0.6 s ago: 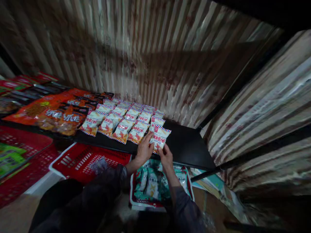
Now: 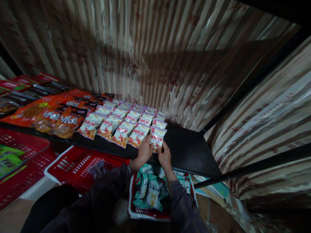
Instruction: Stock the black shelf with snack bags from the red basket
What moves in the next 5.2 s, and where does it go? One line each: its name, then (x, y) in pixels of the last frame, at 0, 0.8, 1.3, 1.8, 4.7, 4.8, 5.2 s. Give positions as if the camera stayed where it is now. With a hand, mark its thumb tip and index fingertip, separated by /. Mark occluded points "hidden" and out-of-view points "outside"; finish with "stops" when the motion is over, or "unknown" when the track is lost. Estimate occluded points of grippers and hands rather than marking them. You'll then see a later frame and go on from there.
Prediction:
white and orange snack bag with striped edges: (98, 170) (98, 170) (98, 170) (98, 170) (111, 174) (111, 174) (114, 162)
left hand: (151, 144)/(152, 134) (151, 144)/(152, 135) (152, 145)/(150, 136) (151, 152)/(151, 140) (112, 168)/(109, 171) (112, 167)/(111, 170) (107, 151)/(111, 157)

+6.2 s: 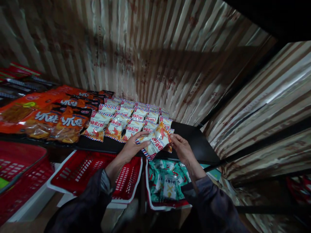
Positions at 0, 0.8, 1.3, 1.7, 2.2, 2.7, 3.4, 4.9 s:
white and orange snack bag with striped edges: (156, 140) (155, 129) (148, 137) (147, 137) (145, 131) (153, 135) (158, 133) (148, 135)
left hand: (151, 142)/(149, 134) (142, 129)/(142, 127) (137, 125)/(136, 131) (136, 125)/(136, 130) (145, 131)/(143, 126) (152, 138)/(150, 129) (154, 142)/(152, 129) (143, 129)/(142, 130)
right hand: (171, 135)/(169, 137) (164, 137)/(165, 138) (154, 146)/(156, 147) (150, 150)/(152, 149) (150, 150)/(154, 146) (158, 127)/(158, 128) (162, 120)/(166, 128) (147, 147)/(152, 148)

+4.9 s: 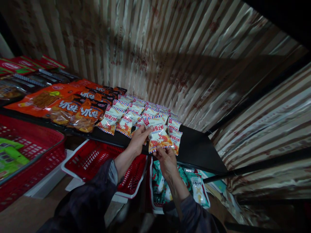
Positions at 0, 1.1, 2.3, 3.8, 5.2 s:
white and orange snack bag with striped edges: (158, 134) (151, 147) (161, 139) (161, 148) (167, 127)
left hand: (155, 126)/(153, 128) (149, 129)/(147, 130) (148, 124)/(145, 122) (159, 132)/(156, 135) (159, 135)/(154, 132)
right hand: (157, 145)/(161, 147) (156, 159)/(157, 155) (171, 151)/(167, 151) (176, 134)/(174, 140) (169, 138)/(179, 129)

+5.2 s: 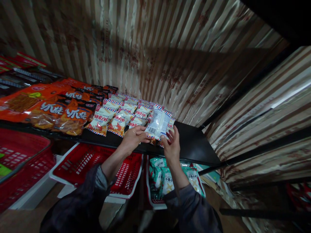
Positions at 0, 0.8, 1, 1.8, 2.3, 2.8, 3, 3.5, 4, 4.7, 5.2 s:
white and orange snack bag with striped edges: (160, 124) (155, 125) (153, 129) (164, 144) (155, 134) (153, 133) (154, 132) (154, 132) (155, 131) (156, 130) (152, 134)
left hand: (152, 133)/(147, 131) (156, 137)/(157, 135) (159, 143)/(162, 137) (160, 154)/(156, 140) (150, 142)/(147, 130) (148, 141)/(148, 130) (148, 141)/(148, 130) (148, 141)/(149, 128) (148, 141)/(148, 128) (146, 141)/(149, 130) (149, 141)/(150, 131)
right hand: (163, 135)/(173, 126) (163, 136)/(162, 127) unknown

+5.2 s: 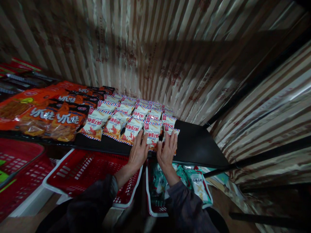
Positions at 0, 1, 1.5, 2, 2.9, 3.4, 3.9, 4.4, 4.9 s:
left hand: (148, 145)/(148, 133) (152, 146)/(155, 134) (153, 147)/(156, 135) (153, 149)/(154, 135) (137, 137)/(137, 127) (138, 139)/(136, 129) (138, 140)/(135, 129) (140, 139)/(137, 129) (131, 134)/(129, 123)
right hand: (161, 141)/(166, 132) (164, 142)/(169, 132) (163, 143)/(169, 133) (164, 144)/(170, 134) (137, 116)/(138, 110) (136, 116)/(137, 111) (135, 117)/(135, 113) (142, 114)/(142, 110) (130, 114)/(130, 109)

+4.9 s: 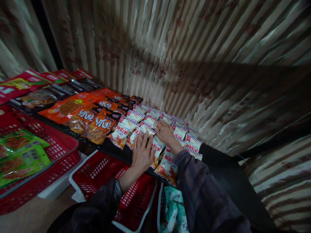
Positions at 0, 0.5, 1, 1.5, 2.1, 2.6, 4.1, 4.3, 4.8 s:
left hand: (154, 148)/(154, 136) (148, 145)/(148, 135) (145, 146)/(144, 136) (142, 147)/(140, 138) (129, 141)/(128, 132) (133, 144)/(129, 132) (127, 136)/(124, 126) (128, 136)/(124, 126) (132, 138)/(129, 127)
right hand: (155, 127)/(155, 121) (150, 125)/(150, 121) (146, 129)/(149, 122) (144, 131)/(148, 124) (143, 132)/(143, 128) (138, 139)/(139, 131) (136, 132)/(133, 124) (140, 144)/(145, 133) (141, 156)/(147, 145)

